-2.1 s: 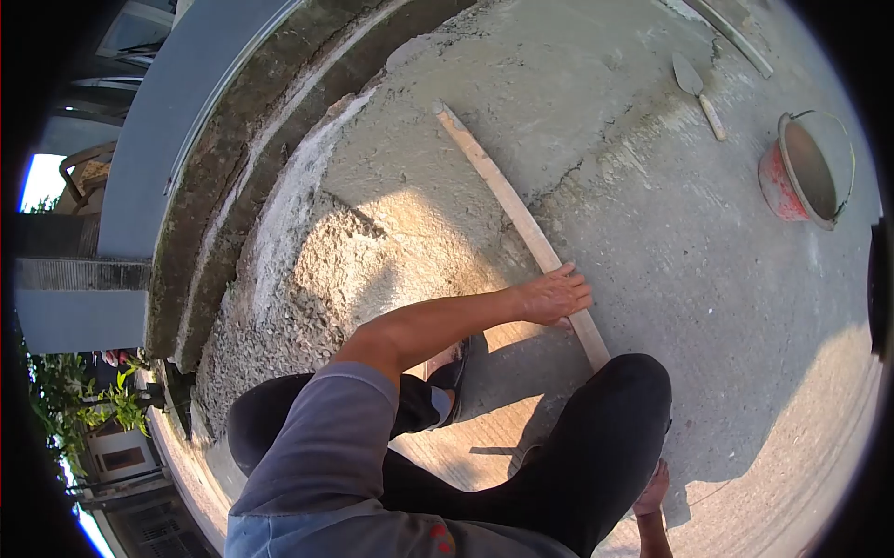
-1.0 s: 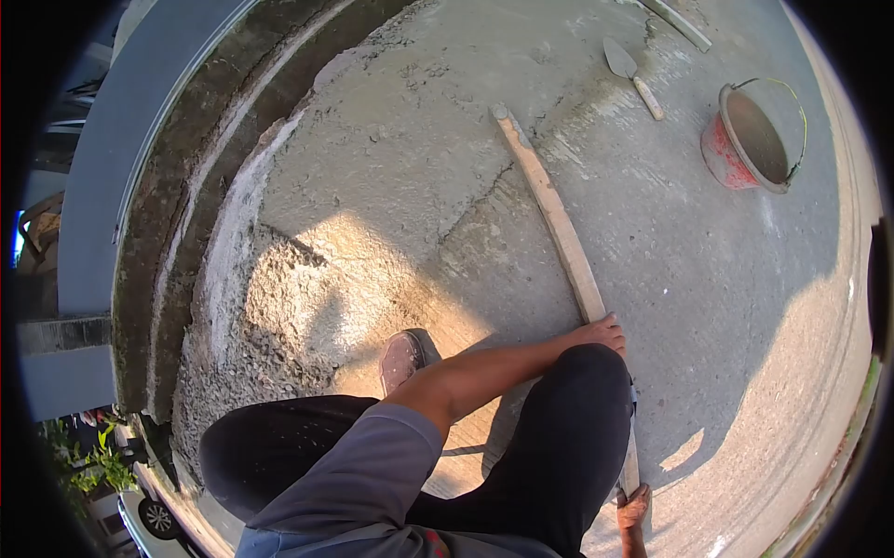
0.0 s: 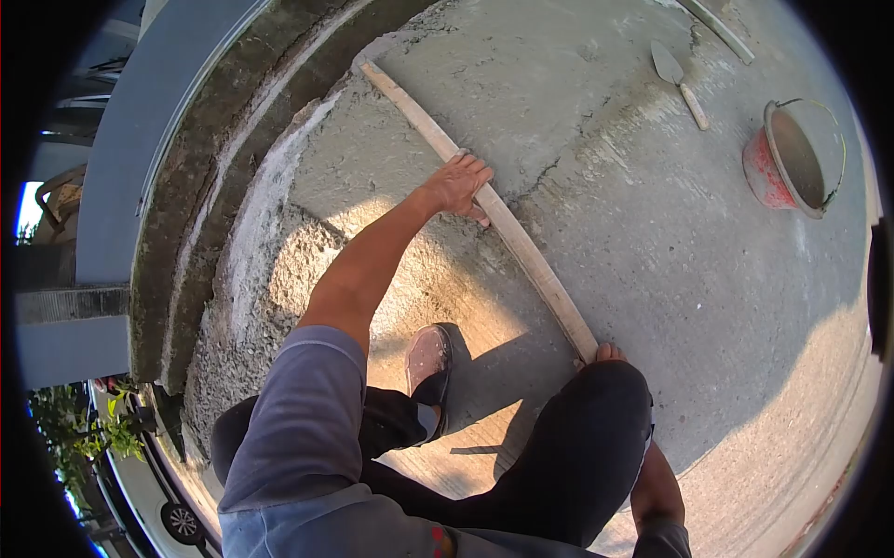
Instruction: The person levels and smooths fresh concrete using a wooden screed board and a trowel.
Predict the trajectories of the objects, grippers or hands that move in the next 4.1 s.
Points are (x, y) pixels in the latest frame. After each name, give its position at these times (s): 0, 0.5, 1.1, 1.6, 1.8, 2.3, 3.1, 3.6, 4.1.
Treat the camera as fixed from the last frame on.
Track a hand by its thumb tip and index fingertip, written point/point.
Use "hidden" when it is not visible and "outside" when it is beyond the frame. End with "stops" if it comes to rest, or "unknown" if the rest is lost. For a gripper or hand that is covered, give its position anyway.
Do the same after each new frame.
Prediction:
wooden screed board: (511, 233) (516, 257) (612, 253) (580, 215) (558, 200) (500, 230) (634, 280) (621, 237) (498, 224)
left hand: (484, 224)/(484, 179) (495, 258)/(499, 219) (608, 285)/(624, 251) (573, 238)/(585, 197) (543, 213)/(548, 168) (472, 231)/(470, 184) (633, 344)/(652, 321) (616, 276)/(634, 238) (472, 224)/(468, 177)
right hand: (587, 366)/(600, 359) (603, 398)/(620, 391) (653, 426)/(674, 423) (648, 375)/(670, 371) (633, 353)/(656, 350) (599, 346)/(620, 335) (636, 483)/(656, 483) (651, 422)/(665, 425) (597, 335)/(617, 326)

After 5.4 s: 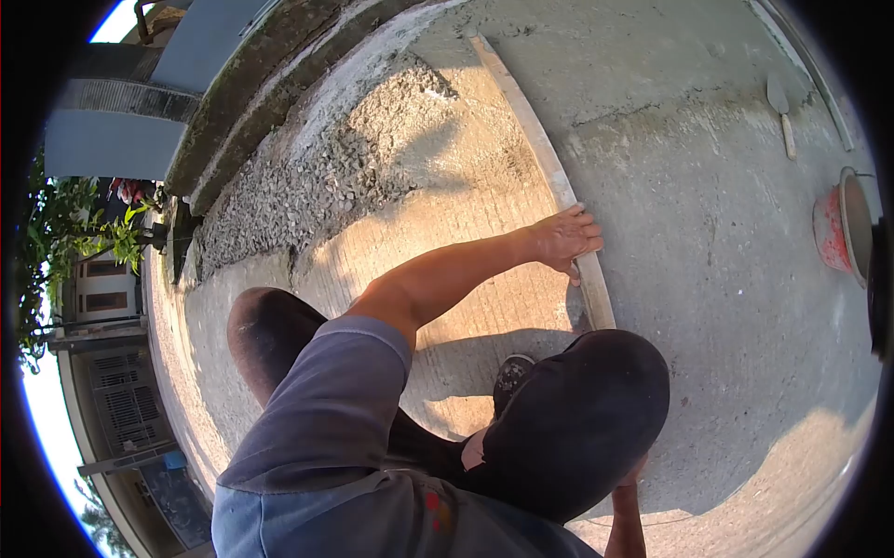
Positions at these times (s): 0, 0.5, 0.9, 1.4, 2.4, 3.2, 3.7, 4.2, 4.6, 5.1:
wooden screed board: (587, 261) (530, 250) (498, 233) (492, 245) (602, 291) (562, 227) (514, 224) (547, 248) (543, 251) (471, 233)
left hand: (572, 284)/(592, 247) (520, 268)/(531, 231) (476, 228)/(482, 191) (468, 235)/(472, 200) (604, 335)/(615, 327) (548, 237)/(566, 202) (492, 217)/(499, 181) (525, 263)/(545, 230) (530, 255)/(549, 232) (446, 224)/(463, 188)
right hand: (609, 434)/(627, 433) (583, 415)/(604, 411) (582, 418)/(605, 414) (585, 416)/(608, 412) (593, 479)/(615, 484) (599, 389)/(619, 392) (588, 381)/(611, 382) (591, 417)/(615, 421) (582, 421)/(609, 427) (514, 408)/(531, 415)

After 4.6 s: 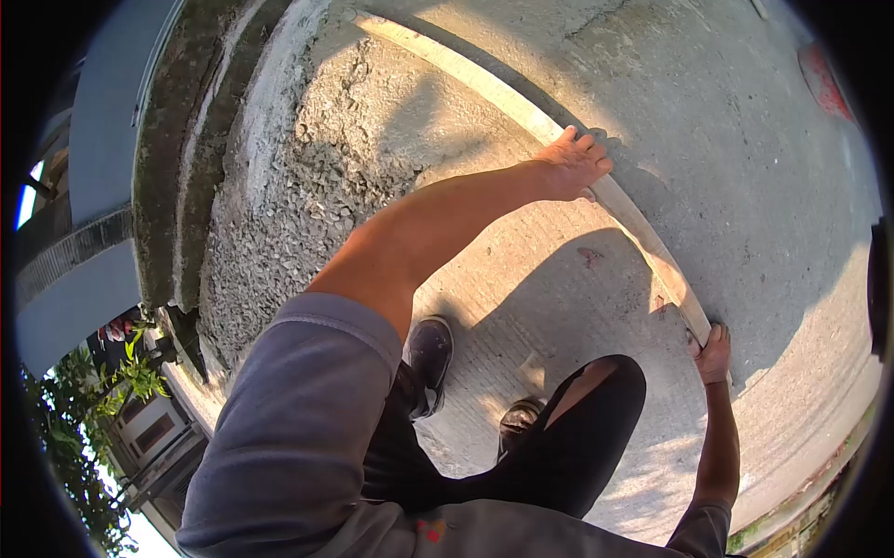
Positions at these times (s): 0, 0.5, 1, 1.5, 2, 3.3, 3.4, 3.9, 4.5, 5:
wooden screed board: (595, 181) (516, 194) (479, 241) (440, 274) (426, 301) (527, 300) (542, 288) (460, 208) (450, 280) (566, 278)
left hand: (596, 194)/(603, 163) (485, 196)/(484, 148) (452, 249)/(452, 211) (415, 276)/(414, 247) (396, 295)/(395, 270) (520, 329)/(534, 313) (531, 330)/(545, 312) (427, 188)/(423, 144) (428, 280)/(431, 248) (560, 327)/(576, 311)
right hand: (689, 333)/(712, 328) (626, 349)/(646, 349) (577, 388)/(591, 386) (558, 386)/(567, 382) (553, 390)/(559, 385) (580, 436)/(596, 436) (582, 431)/(598, 431) (552, 351)/(571, 347) (568, 381)/(584, 378) (585, 399)/(601, 397)

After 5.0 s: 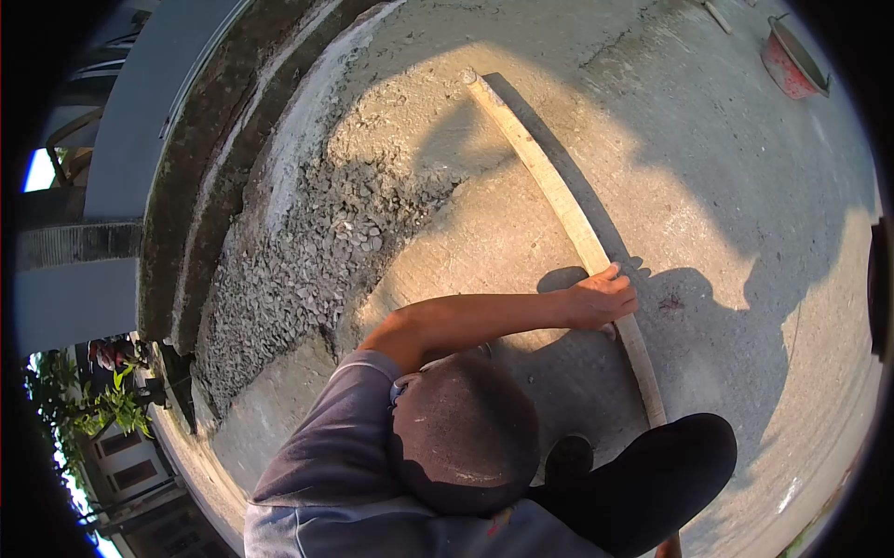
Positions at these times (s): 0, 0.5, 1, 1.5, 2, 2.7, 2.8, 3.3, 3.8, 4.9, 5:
wooden screed board: (606, 282) (555, 191) (506, 248) (617, 329) (629, 291) (528, 205) (526, 224) (577, 351) (612, 326) (674, 346) (676, 345)
left hand: (610, 328)/(625, 304) (525, 188)/(529, 145) (452, 230)/(449, 191) (629, 377)/(642, 367) (618, 289)/(631, 277) (461, 176)/(448, 132) (465, 200)/(450, 156) (566, 364)/(581, 337) (595, 343)/(613, 309) (666, 347)/(686, 333) (670, 346)/(688, 333)
right hand: (637, 417)/(654, 411) (649, 351)/(669, 345) (615, 358)/(633, 343) (663, 487)/(678, 484) (681, 453)/(697, 451) (614, 299)/(633, 284) (620, 324)/(637, 309) (663, 474)/(677, 469) (675, 478)/(689, 475) (670, 513)/(686, 511) (669, 512)/(685, 510)

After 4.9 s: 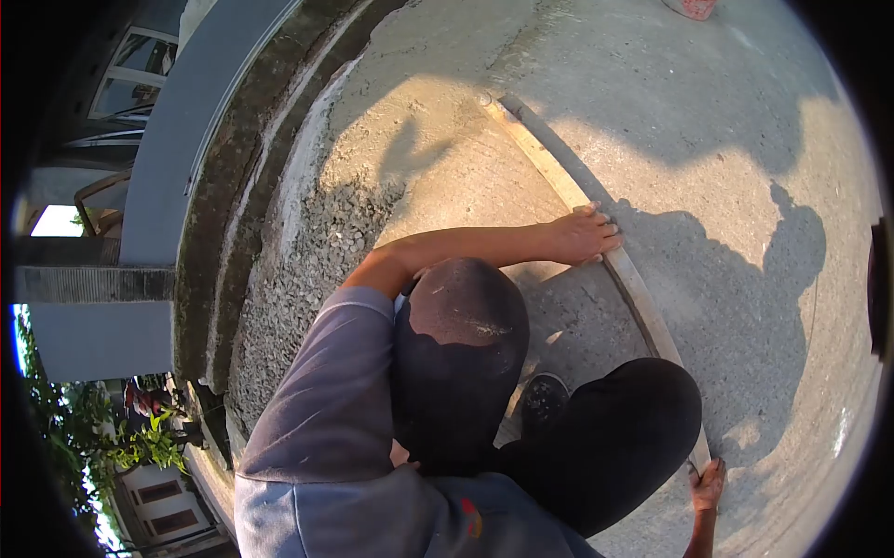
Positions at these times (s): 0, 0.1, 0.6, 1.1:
wooden screed board: (622, 265) (625, 265) (527, 150) (460, 122)
left hand: (600, 258)/(616, 240) (601, 255)/(618, 239) (474, 130)/(482, 105) (393, 113)/(398, 95)
right hand: (690, 467)/(711, 463) (689, 467)/(710, 462) (656, 293)/(676, 284) (536, 166)/(549, 152)

